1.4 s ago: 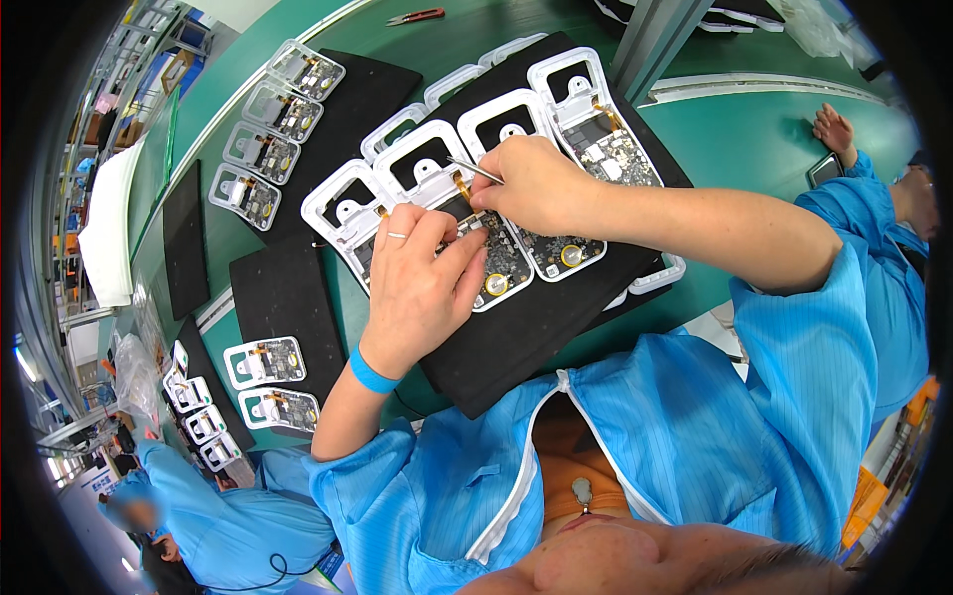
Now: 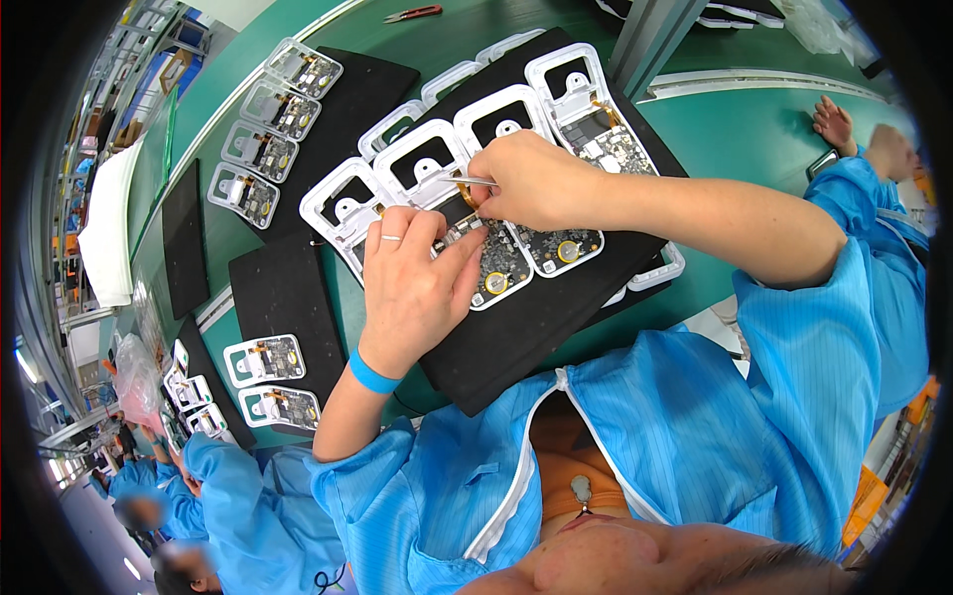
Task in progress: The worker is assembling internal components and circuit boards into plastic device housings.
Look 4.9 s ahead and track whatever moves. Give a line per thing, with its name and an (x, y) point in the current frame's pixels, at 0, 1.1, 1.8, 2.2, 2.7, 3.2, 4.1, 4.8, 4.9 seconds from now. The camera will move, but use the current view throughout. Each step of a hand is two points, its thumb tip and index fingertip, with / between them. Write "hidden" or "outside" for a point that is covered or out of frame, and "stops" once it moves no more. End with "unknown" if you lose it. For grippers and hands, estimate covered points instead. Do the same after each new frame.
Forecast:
metal tweezers: (474, 181) (478, 175) (479, 175) (475, 177) (474, 177) (469, 177) hidden (501, 219) (501, 213)
left hand: (470, 257)/(478, 232) (468, 252)/(481, 233) (467, 253)/(479, 233) (467, 254)/(479, 234) (469, 254)/(480, 234) (465, 256)/(478, 234) (424, 296)/(435, 270) (457, 257)/(450, 237) (460, 255)/(452, 239)
right hand: (487, 210)/(490, 197) (487, 216)/(494, 204) (495, 217)/(496, 206) (492, 212)/(494, 202) (494, 218)/(494, 204) (490, 218)/(490, 205) (534, 234)/(490, 211) (529, 232)/(528, 218) (521, 222)/(522, 213)

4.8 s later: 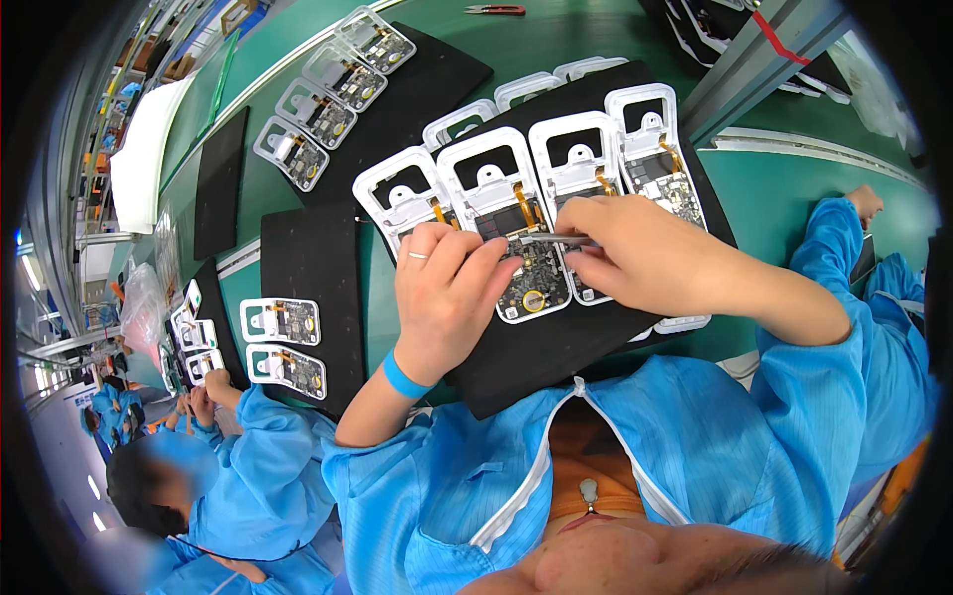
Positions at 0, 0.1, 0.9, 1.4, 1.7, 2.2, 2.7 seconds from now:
metal tweezers: (554, 238) (555, 233) (501, 254) (506, 250) (508, 251) (512, 247) (510, 231)
left hand: (501, 264)/(502, 244) (505, 262)/(503, 246) (467, 251)/(461, 253) (470, 261)/(463, 252) (478, 263)/(475, 250) (481, 265)/(479, 255) (484, 288)/(484, 269)
right hand: (578, 257)/(579, 243) (574, 246)/(575, 236) (508, 267)/(501, 278) (519, 260)/(509, 258) (521, 264)/(513, 257) (528, 251)/(520, 237) (532, 235)/(534, 225)

